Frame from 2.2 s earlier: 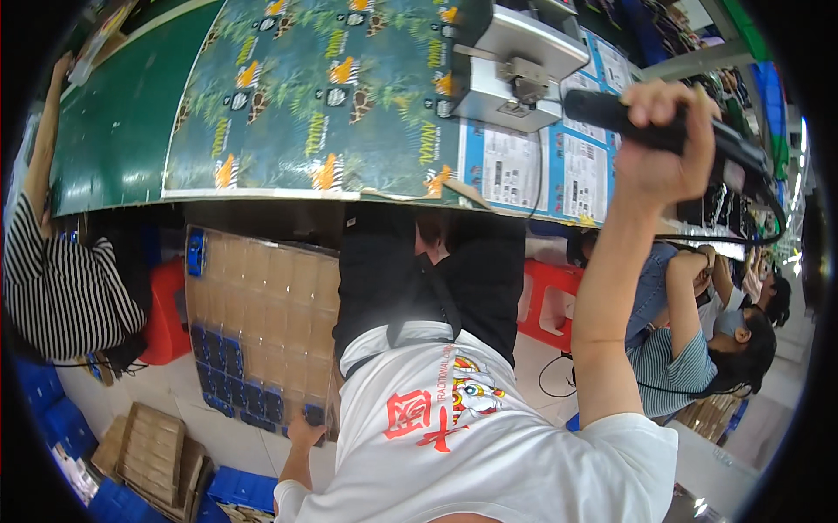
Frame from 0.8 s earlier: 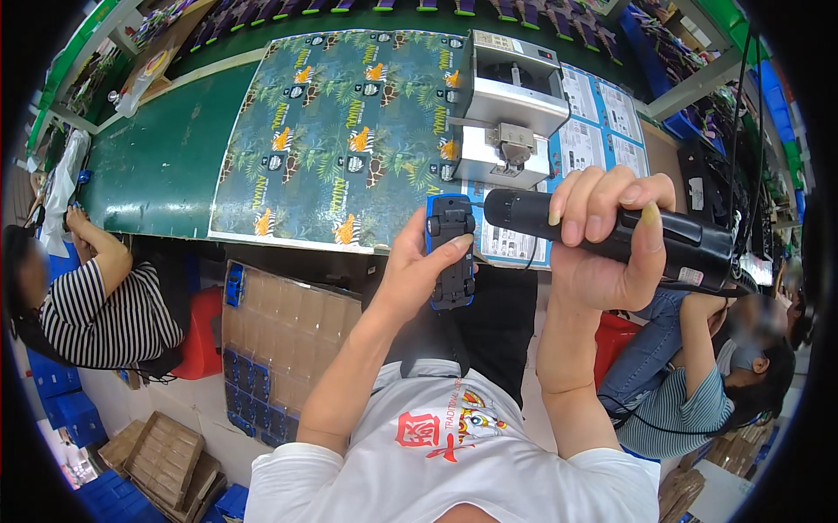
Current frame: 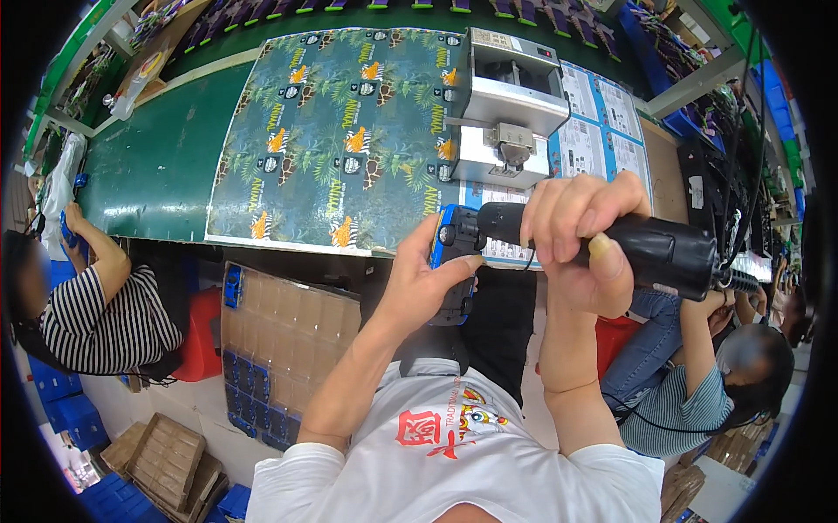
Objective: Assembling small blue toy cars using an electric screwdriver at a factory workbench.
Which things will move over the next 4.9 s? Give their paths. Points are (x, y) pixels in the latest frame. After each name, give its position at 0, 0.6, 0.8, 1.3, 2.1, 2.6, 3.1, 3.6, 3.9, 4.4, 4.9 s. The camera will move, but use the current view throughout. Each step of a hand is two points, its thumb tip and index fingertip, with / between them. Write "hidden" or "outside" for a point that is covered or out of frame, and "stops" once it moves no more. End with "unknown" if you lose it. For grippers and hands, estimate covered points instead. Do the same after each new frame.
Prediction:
black electric screwdriver: (600, 241) (597, 227) (637, 176) (585, 107) (540, 205) (538, 218) (539, 219) (636, 222) (639, 208) (634, 185) (647, 186)
blue toy car: (454, 264) (454, 247) (422, 204) (418, 193) (424, 193) (427, 193) (428, 189) (309, 149) (153, 169) hidden hidden
left hand: (476, 261)/(475, 233) (478, 244)/(476, 214) (446, 208)/(437, 178) (434, 197)/(423, 165) (438, 194)/(429, 162) (435, 184)/(436, 169) (400, 153)/(432, 159) (310, 191)/(304, 127) (185, 298)/(168, 295) (329, 458)/(316, 455) (327, 454)/(325, 470)
right hand: (588, 252)/(598, 223) (594, 239)/(599, 209) (646, 150)/(640, 146) (537, 80)/(546, 97) (484, 200)/(503, 195) (484, 229)/(500, 210) (479, 236)/(500, 216) (640, 203)/(636, 205) (651, 186)/(647, 186) (660, 161)/(649, 147) (675, 161)/(663, 154)

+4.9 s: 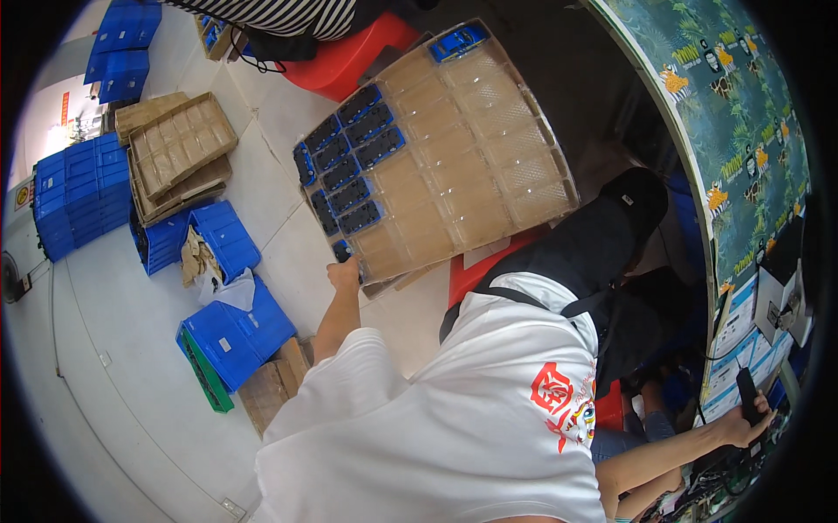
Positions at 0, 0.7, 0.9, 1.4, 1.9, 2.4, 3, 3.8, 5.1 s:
blue toy car: (343, 254) (342, 259) (349, 259) (340, 267) (373, 207) (709, 219) (732, 300) (733, 307) (751, 242)
left hand: (358, 258)/(338, 268) (350, 254)/(339, 264) (353, 253)/(344, 263) (337, 260)/(333, 263) (358, 203)/(363, 182) (719, 200)/(714, 188) (740, 295)/(738, 281) (739, 308)/(739, 289) (749, 255)/(757, 217)

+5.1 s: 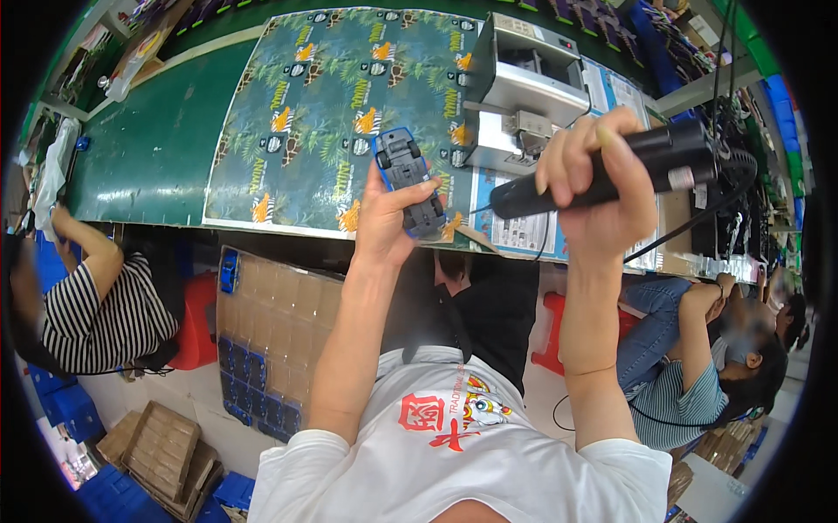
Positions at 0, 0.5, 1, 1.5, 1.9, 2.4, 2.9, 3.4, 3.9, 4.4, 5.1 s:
black electric screwdriver: (605, 173) (537, 195) (524, 225) (553, 200) (658, 227) (651, 200) (673, 157) (663, 158) (653, 195) (628, 122) (587, 178)
blue toy car: (410, 183) (411, 181) (410, 191) (423, 178) (388, 125) (170, 144) hidden hidden hidden hidden hidden
blue toy car: (291, 417) (291, 417) (291, 417) (291, 417) (291, 417) (291, 417) (291, 417) (289, 420) (276, 419) (351, 210) (436, 220)
left hand: (428, 186)/(407, 154) (428, 180)/(410, 152) (424, 183)/(416, 165) (377, 142)/(427, 147) (405, 139)/(398, 116) (187, 217)/(153, 202) (267, 432)/(261, 430) (305, 428)/(286, 417) (289, 427)/(279, 410) (333, 200)/(366, 180) (448, 199)/(447, 186)
right hand: (608, 138)/(592, 142) (477, 187)/(494, 180) (456, 236)/(482, 221) (490, 214)/(502, 197) (674, 233)/(657, 203) (675, 175)/(667, 166) (698, 130)/(688, 114) (691, 133)/(683, 122) (698, 174)/(688, 175) (575, 83)/(584, 96) (582, 147)/(571, 141)

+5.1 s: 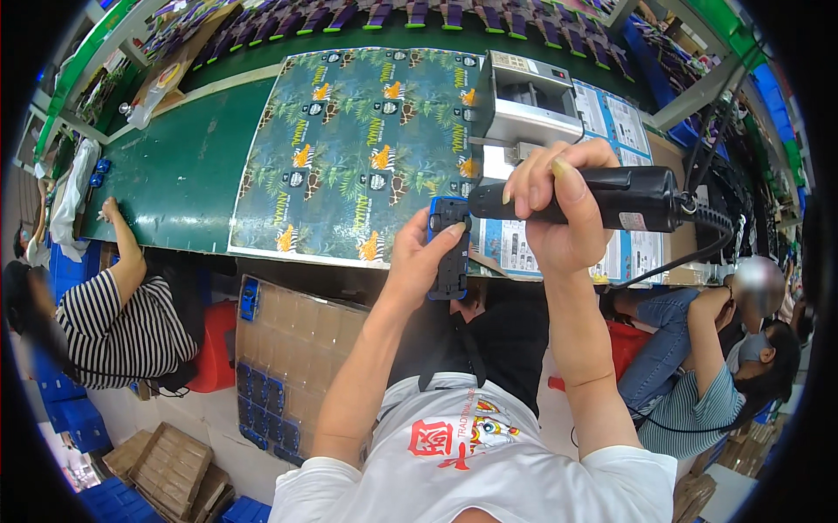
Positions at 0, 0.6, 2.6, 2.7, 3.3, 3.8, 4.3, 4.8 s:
black electric screwdriver: (576, 199) (566, 191) (636, 167) (641, 165) (637, 161) (621, 149) (616, 147) (633, 170)
blue toy car: (449, 247) (447, 244) (450, 208) (454, 208) (460, 210) (444, 218) (445, 214) (437, 223)
left hand: (460, 227)/(459, 216) (459, 223)/(462, 215) (460, 193)/(453, 177) (464, 198)/(459, 180) (474, 203)/(464, 180) (444, 211)/(432, 197) (462, 208)/(453, 188) (448, 217)/(442, 195)
right hand: (570, 172)/(561, 168) (548, 175)/(554, 167) (697, 156)/(675, 144) (693, 151)/(672, 143) (684, 141)/(671, 138) (638, 129)/(623, 134) (643, 137)/(633, 138) (656, 148)/(642, 140)

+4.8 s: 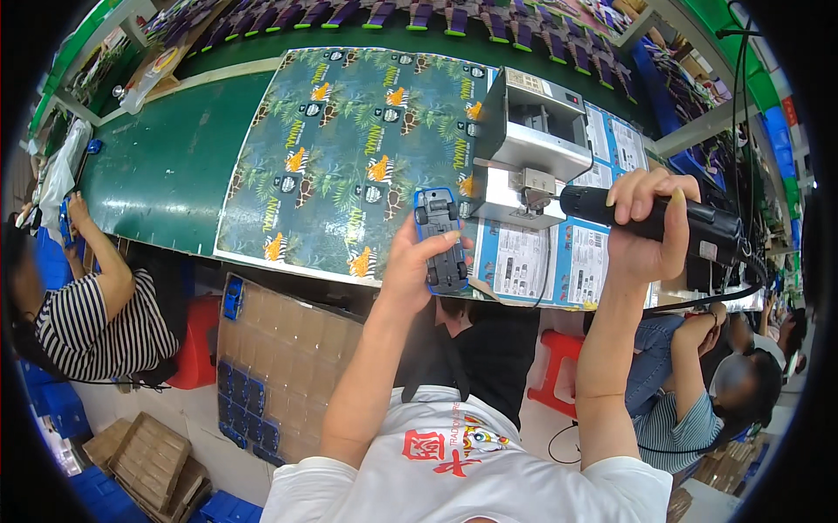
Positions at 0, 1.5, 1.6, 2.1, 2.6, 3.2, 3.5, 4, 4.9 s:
black electric screwdriver: (651, 218) (611, 186) (613, 183) (619, 185) (639, 200) (595, 224) (597, 232) (621, 228) (602, 311)
blue toy car: (441, 242) (468, 228) (469, 227) (468, 230) (455, 246) (462, 254) (466, 257) (471, 259) (446, 252)
left hand: (453, 236)/(448, 212) (486, 227)/(473, 203) (486, 226)/(474, 202) (484, 217)/(477, 208) (471, 234)/(468, 219) (481, 250)/(478, 229) (480, 257)/(478, 228) (483, 261)/(486, 236) (460, 248)/(463, 224)
right hand: (676, 201)/(664, 190) (633, 170)/(632, 145) (635, 169)/(634, 144) (645, 150)/(631, 156) (634, 170)/(625, 174) (576, 199)/(575, 199) (521, 222)/(546, 218) (554, 217)/(570, 206) (634, 353)/(608, 307)

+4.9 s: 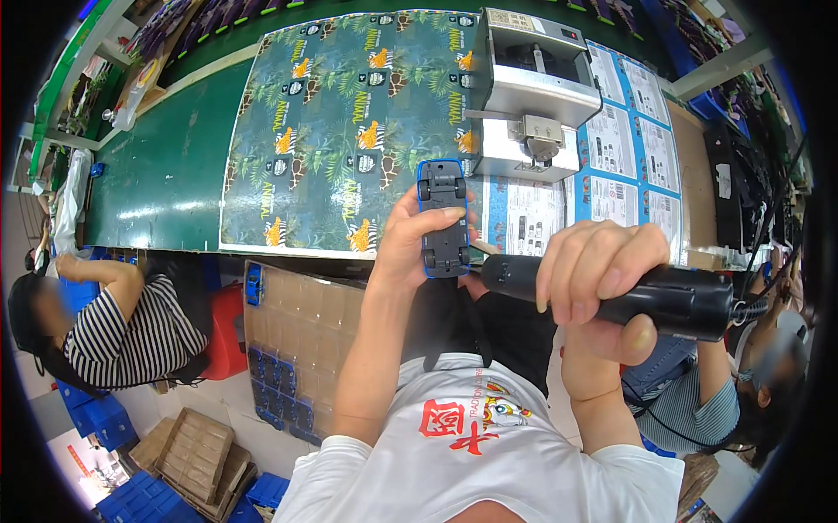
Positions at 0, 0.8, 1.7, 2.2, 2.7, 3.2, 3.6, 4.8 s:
black electric screwdriver: (609, 290) (585, 297) (578, 278) (571, 250) (565, 222) (567, 298) (629, 224) (621, 236)
blue toy car: (443, 218) (447, 213) (436, 192) (416, 173) (405, 156) (401, 142) (397, 144) (411, 146)
left hand: (455, 213)/(459, 185) (458, 203)/(460, 184) (462, 222)/(431, 163) (453, 208)/(382, 139) (440, 190)/(378, 122) (440, 171)/(382, 110) (424, 166)/(383, 109) (451, 188)/(398, 113)
right hand: (648, 347)/(618, 284) (592, 379)/(587, 294) (601, 317)/(581, 255) (574, 258)/(564, 217) (574, 207)/(570, 178) (568, 393)/(591, 270) (728, 262)/(682, 198) (677, 269)/(644, 200)

